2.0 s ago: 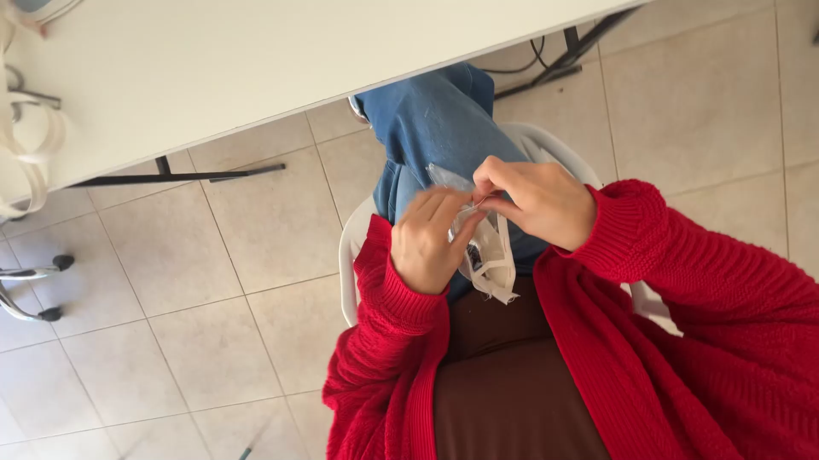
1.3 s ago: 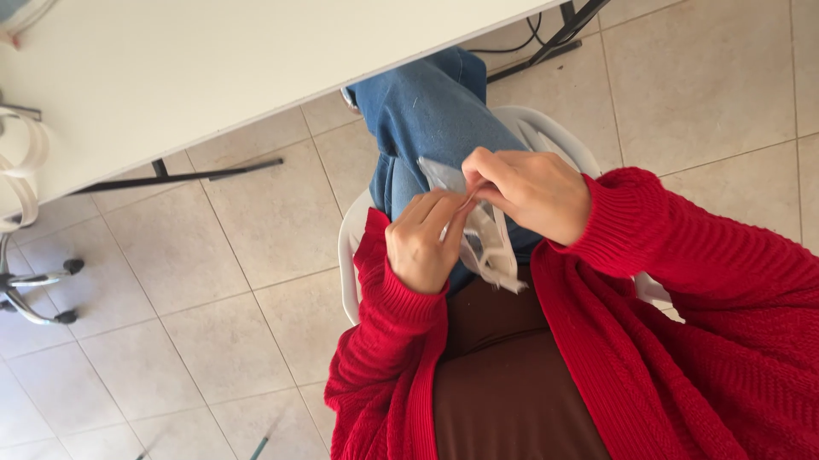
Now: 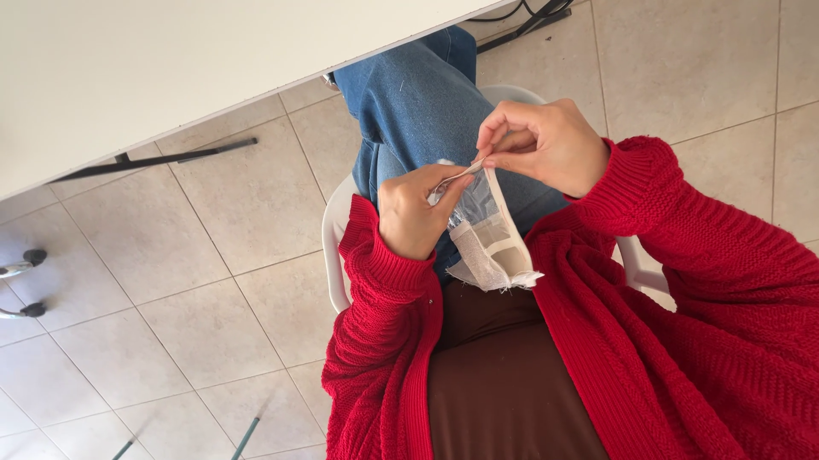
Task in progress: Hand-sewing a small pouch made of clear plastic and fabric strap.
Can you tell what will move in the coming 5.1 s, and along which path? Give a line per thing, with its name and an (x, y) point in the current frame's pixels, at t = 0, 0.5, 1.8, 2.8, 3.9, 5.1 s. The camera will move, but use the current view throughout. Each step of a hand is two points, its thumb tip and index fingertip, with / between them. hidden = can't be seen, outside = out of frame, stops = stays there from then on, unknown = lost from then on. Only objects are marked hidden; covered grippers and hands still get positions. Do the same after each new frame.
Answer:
left hand: (469, 175)/(469, 173) (468, 176)/(468, 172) (471, 185)/(475, 179) (474, 190)/(478, 186) (458, 189)/(464, 185) (458, 197)/(462, 188)
right hand: (484, 165)/(481, 146) (483, 166)/(483, 152) (480, 168)/(476, 176) (480, 181)/(487, 181) (471, 181)/(483, 180) (476, 195)/(481, 195)

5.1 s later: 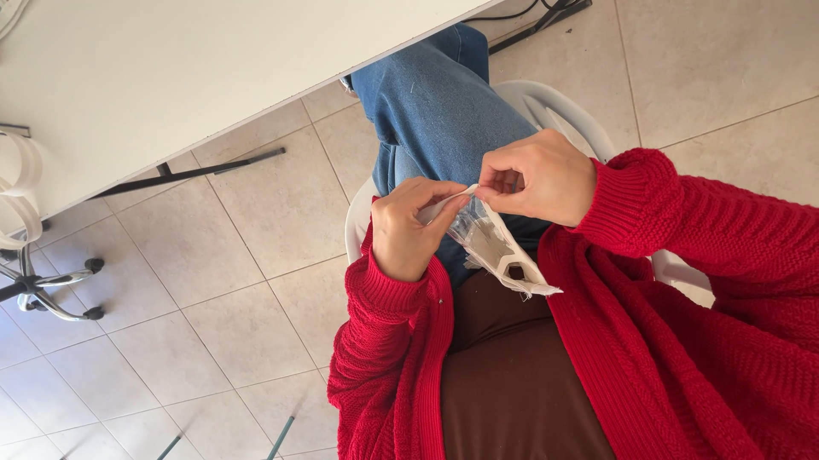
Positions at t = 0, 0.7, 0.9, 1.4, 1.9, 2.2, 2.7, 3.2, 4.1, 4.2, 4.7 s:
sewing needle with thread: hidden hidden hidden hidden hidden hidden (492, 178) (479, 196) (470, 200) (470, 200) (473, 206)
left hand: (465, 197)/(467, 189) (474, 197)/(473, 193) (472, 197)/(471, 190) (464, 194)/(466, 192) (468, 190)/(470, 189) (467, 194)/(471, 193) (458, 200)/(459, 206) (458, 215)/(458, 216) (457, 218)/(462, 218) (458, 219)/(464, 220) (466, 221)/(467, 221)
right hand: (484, 194)/(488, 194) (473, 180)/(485, 174) (474, 188)/(491, 185) (476, 184)/(493, 186) (478, 183)/(491, 184) (492, 158)/(481, 153) (509, 156)/(507, 157) (489, 182)/(492, 176) (476, 171)/(475, 191) (474, 172)/(474, 193) (474, 182)/(475, 199)

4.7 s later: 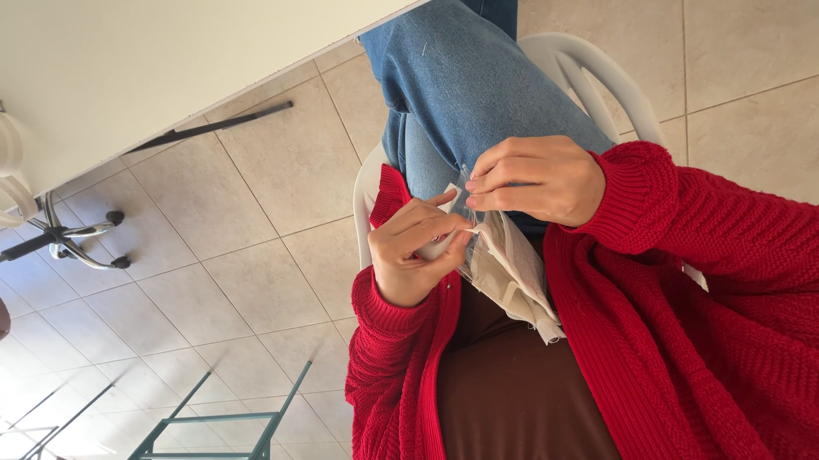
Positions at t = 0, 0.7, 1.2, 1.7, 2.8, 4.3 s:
sewing needle with thread: (473, 216) hidden hidden hidden (479, 216) (489, 224)
left hand: (467, 226)/(468, 227) (465, 217)/(465, 216) (465, 215)/(463, 215) (454, 206)/(453, 207) (453, 210)/(454, 213) (449, 226)/(451, 219)
right hand: (475, 191)/(478, 206) (476, 199)/(469, 212) (464, 258)/(460, 252) (483, 266)/(479, 272) (506, 219)/(502, 226) (499, 238)/(505, 245)

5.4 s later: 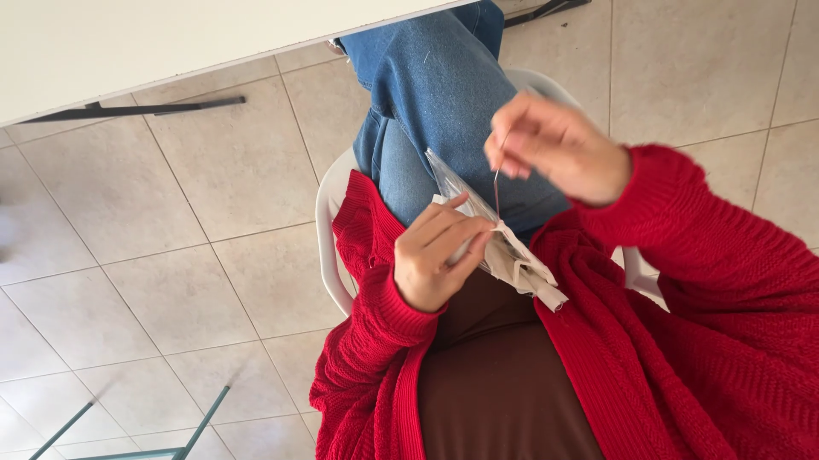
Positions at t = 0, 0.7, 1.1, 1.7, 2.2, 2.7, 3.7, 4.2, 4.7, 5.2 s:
sewing needle with thread: (498, 164) (492, 210) hidden hidden hidden (488, 192) (489, 207) (489, 207) (493, 198) (496, 195)
left hand: (492, 228)/(494, 225) (487, 222)/(489, 220) (483, 224)/(481, 214) (464, 208)/(462, 207) (470, 206)/(469, 205) (475, 210)/(477, 212) (484, 216)/(487, 219) stops
right hand: (504, 142)/(495, 146) (492, 193)/(485, 190) (497, 213)/(500, 225) (487, 188)/(493, 202) (490, 187)/(499, 198) (493, 170)/(497, 180) (492, 185)/(490, 203) (495, 185)/(491, 205) (500, 176)/(498, 192) (502, 173)/(501, 190)

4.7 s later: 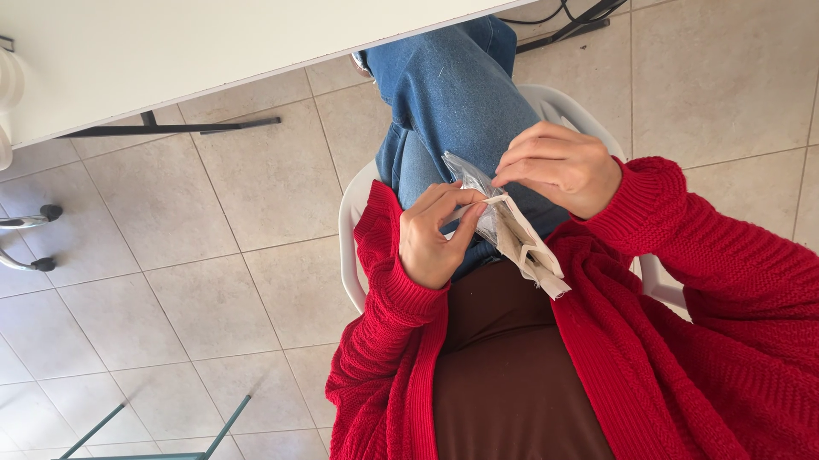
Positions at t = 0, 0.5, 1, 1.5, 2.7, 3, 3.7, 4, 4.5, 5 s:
left hand: (483, 203)/(485, 202) (486, 201)/(488, 202) (487, 201)/(488, 200) (486, 202)/(485, 201) (476, 209)/(475, 204) (470, 204)/(469, 204) (471, 198)/(471, 201) stops
right hand: (500, 166)/(499, 182) (503, 164)/(502, 181) (496, 177)/(495, 193) (488, 212)/(488, 210) (491, 184)/(507, 199) (488, 183)/(505, 197) (501, 180)/(501, 194) (500, 177)/(501, 192) (499, 182)/(497, 196) (489, 187)/(492, 200)

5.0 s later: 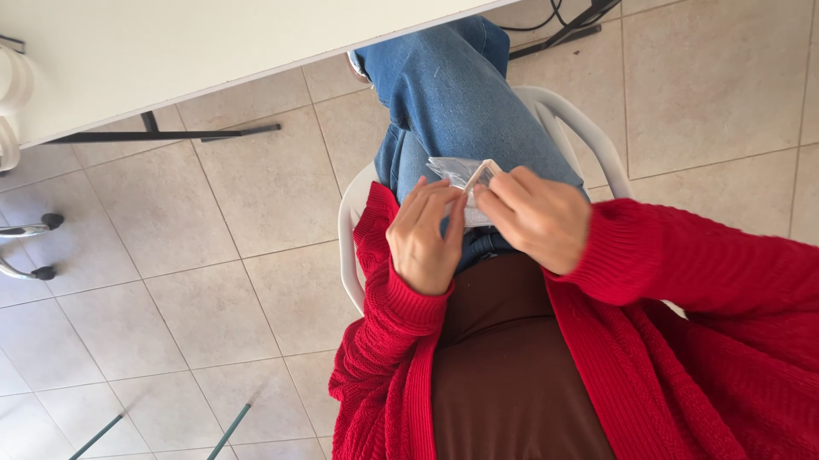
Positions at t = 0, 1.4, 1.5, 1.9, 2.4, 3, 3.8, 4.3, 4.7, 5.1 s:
small thread snips: hidden hidden hidden hidden hidden (510, 217) outside outside hidden hidden
left hand: (466, 193)/(464, 194) (476, 228)/(473, 229) (478, 230)/(479, 232) (489, 235)/(502, 222) (485, 234)/(494, 203) (491, 235)/(507, 205) (528, 249)/(549, 212) (546, 217)/(555, 163) outside (522, 231)/(503, 183)
right hand: (484, 184)/(488, 197) (487, 175)/(484, 174) (486, 177)/(486, 179) (482, 188)/(481, 189) (612, 2)/(603, 14) (530, 210)/(517, 192) (601, 33)/outside (621, 130)/(581, 130) (583, 185)/(539, 164) (546, 213)/(527, 168)

